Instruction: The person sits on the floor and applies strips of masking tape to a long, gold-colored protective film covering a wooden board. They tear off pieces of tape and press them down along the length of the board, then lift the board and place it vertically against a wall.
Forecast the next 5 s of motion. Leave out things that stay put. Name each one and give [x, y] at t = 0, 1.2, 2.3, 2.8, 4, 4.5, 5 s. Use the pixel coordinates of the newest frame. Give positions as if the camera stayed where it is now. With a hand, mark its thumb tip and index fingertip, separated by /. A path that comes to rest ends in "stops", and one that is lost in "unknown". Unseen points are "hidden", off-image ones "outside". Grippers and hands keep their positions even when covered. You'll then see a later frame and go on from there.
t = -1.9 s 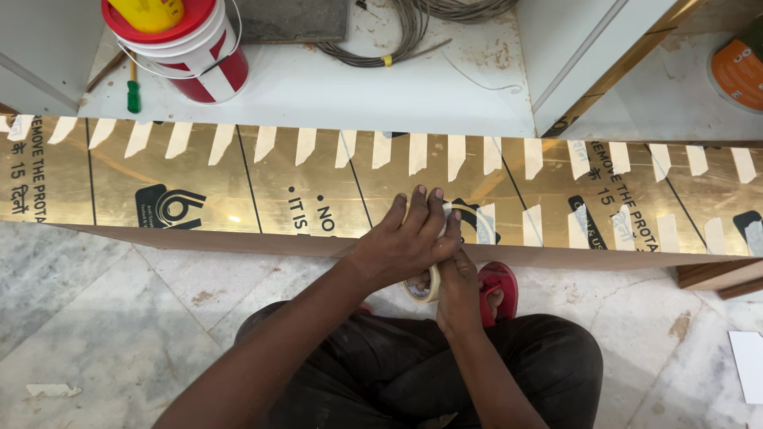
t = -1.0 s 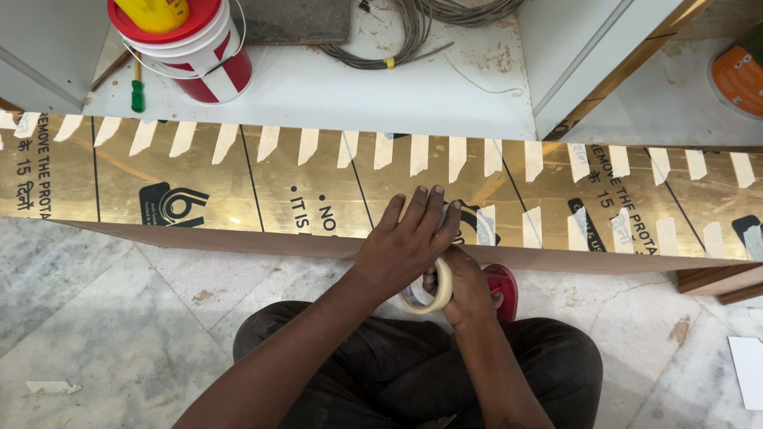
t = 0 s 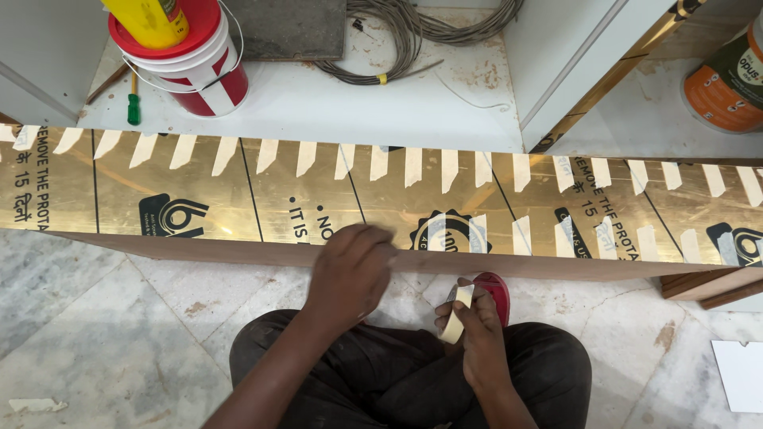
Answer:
roll of masking tape: [455, 317] [364, 288] [364, 282] [372, 274] [366, 281] [363, 274] [366, 274]
left hand: [389, 265]/[394, 250] [382, 208]/[371, 206] [384, 199]/[382, 137] [391, 220]/[381, 174] [371, 230]/[382, 203] [372, 228]/[381, 206] [368, 225]/[382, 193]
right hand: [458, 302]/[457, 285] [373, 269]/[378, 251] [371, 258]/[367, 252] [376, 249]/[366, 255] [377, 248]/[367, 246] [376, 243]/[363, 242] [382, 242]/[370, 242]

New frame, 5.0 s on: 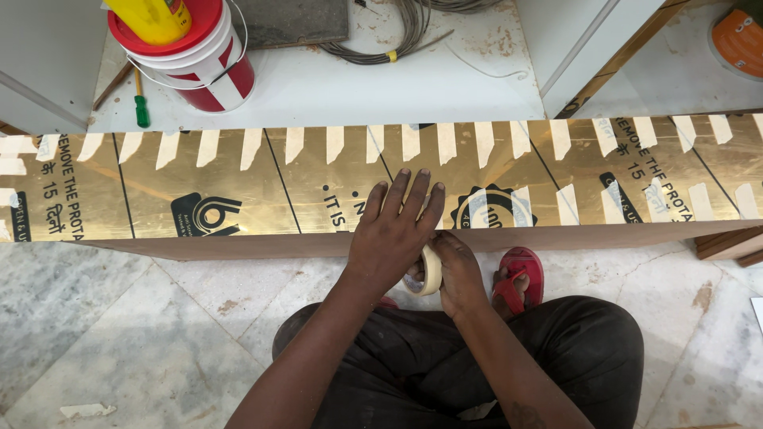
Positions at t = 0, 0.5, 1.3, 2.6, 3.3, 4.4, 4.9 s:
roll of masking tape: [422, 271] [425, 274] [420, 296] [405, 281] stops
left hand: [422, 220]/[435, 184] [421, 224]/[435, 186] [426, 249]/[428, 211] [413, 198]/[401, 196] [415, 200]/[423, 154] [420, 192]/[410, 164] [412, 242]/[416, 200]
right hand: [434, 235]/[421, 237] [434, 235]/[425, 241] [411, 286]/[405, 266] [408, 255]/[398, 246] [407, 251]/[396, 250] [407, 245]/[387, 254] [408, 244]/[391, 248]

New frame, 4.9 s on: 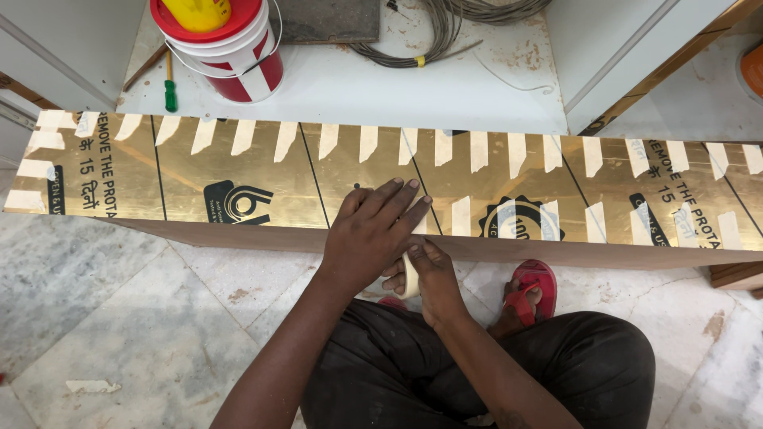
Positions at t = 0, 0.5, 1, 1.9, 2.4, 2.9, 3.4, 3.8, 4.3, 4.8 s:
roll of masking tape: [407, 276] [404, 278] [397, 277] [400, 276] [402, 276] [396, 274] [375, 303] [377, 297] [370, 286] [387, 279]
left hand: [418, 242]/[424, 200] [413, 233]/[422, 198] [405, 227]/[416, 203] [404, 226]/[410, 199] [399, 225]/[405, 197] [397, 223]/[405, 195] [389, 218]/[408, 196] [334, 246]/[339, 253] [365, 269]/[360, 260] [393, 192]/[381, 191]
right hand: [412, 243]/[396, 246] [411, 238]/[395, 246] [407, 244]/[391, 239] [414, 242]/[402, 236] [413, 238]/[404, 236] [407, 235]/[397, 235] [381, 269]/[377, 273] [368, 289]/[364, 261] [360, 289]/[367, 241] [385, 254]/[381, 246]

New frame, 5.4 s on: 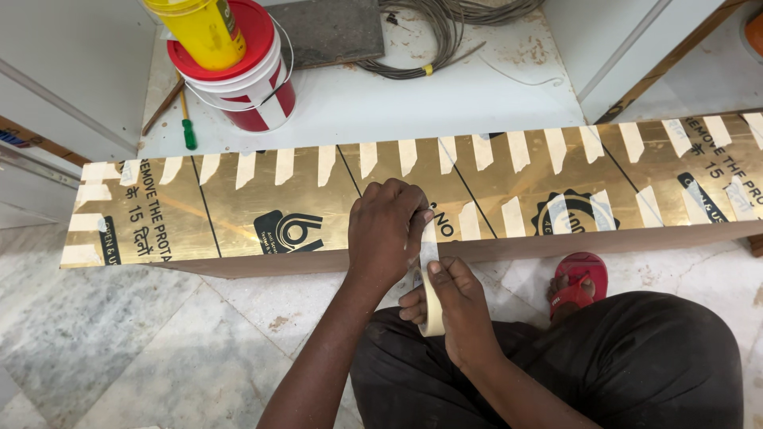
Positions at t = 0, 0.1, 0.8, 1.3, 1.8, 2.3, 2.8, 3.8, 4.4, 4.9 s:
roll of masking tape: [430, 305] [429, 302] [427, 291] [418, 293] [419, 297] [421, 296] [420, 298] [416, 299] [402, 308] [385, 335]
left hand: [428, 211]/[421, 213] [428, 213]/[422, 210] [439, 202]/[415, 200] [431, 261]/[429, 221] [422, 253]/[431, 225] [419, 255]/[428, 223] [421, 247]/[425, 224] [416, 251]/[423, 217] [410, 260]/[416, 226] [407, 294]/[433, 232]
right hand: [433, 264]/[426, 275] [432, 262]/[425, 275] [429, 257]/[420, 265] [423, 262]/[410, 268] [425, 261]/[415, 265] [424, 259]/[413, 260] [419, 259]/[408, 262] [427, 260]/[412, 265] [417, 266]/[401, 267] [379, 306]/[373, 299]

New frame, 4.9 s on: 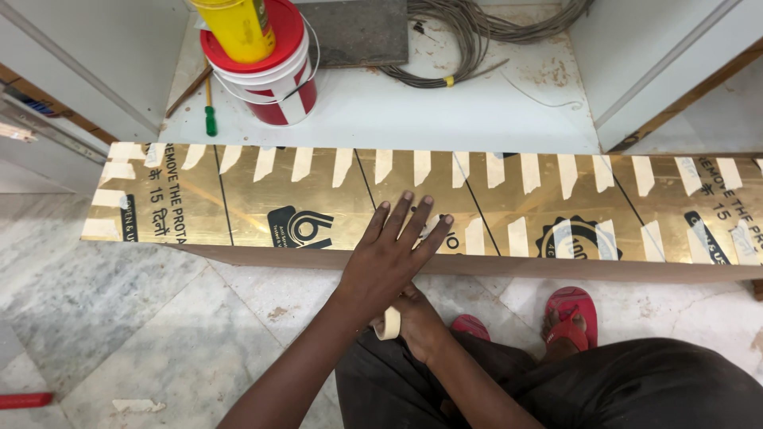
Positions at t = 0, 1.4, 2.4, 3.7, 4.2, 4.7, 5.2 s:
roll of masking tape: [387, 322] [363, 313] [365, 306] [367, 310] [367, 305] [368, 307] [345, 331]
left hand: [411, 281]/[441, 221] [377, 238]/[369, 233] [385, 232]/[368, 195] [373, 265]/[376, 234] [368, 259]/[372, 233] [363, 259]/[366, 229] [359, 261]/[373, 229]
right hand: [383, 293]/[377, 287] [370, 289]/[372, 276] [373, 277]/[363, 280] [376, 274]/[362, 275] [378, 268]/[366, 270] [381, 269]/[369, 270] [357, 300]/[350, 299]

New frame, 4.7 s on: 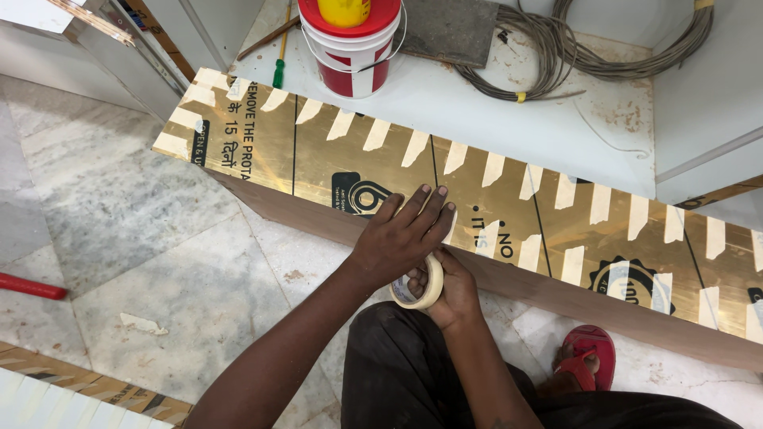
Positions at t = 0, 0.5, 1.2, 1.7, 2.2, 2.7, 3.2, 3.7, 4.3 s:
roll of masking tape: [417, 282] [388, 299] [386, 282] [377, 271] [382, 270] [383, 271] [384, 263] stops
left hand: [435, 234]/[448, 206] [430, 235]/[457, 207] [389, 262]/[385, 256] [401, 200]/[397, 194] [414, 196]/[409, 189] [427, 195]/[413, 161] [411, 224]/[404, 176] [396, 226]/[406, 185] [393, 210]/[401, 187]
right hand: [439, 250]/[426, 248] [406, 273]/[399, 270] [383, 280]/[405, 238] [385, 253]/[390, 231] [392, 246]/[389, 238] [394, 241]/[390, 246] [393, 232]/[385, 237] [394, 229]/[385, 231] [393, 230]/[386, 222]

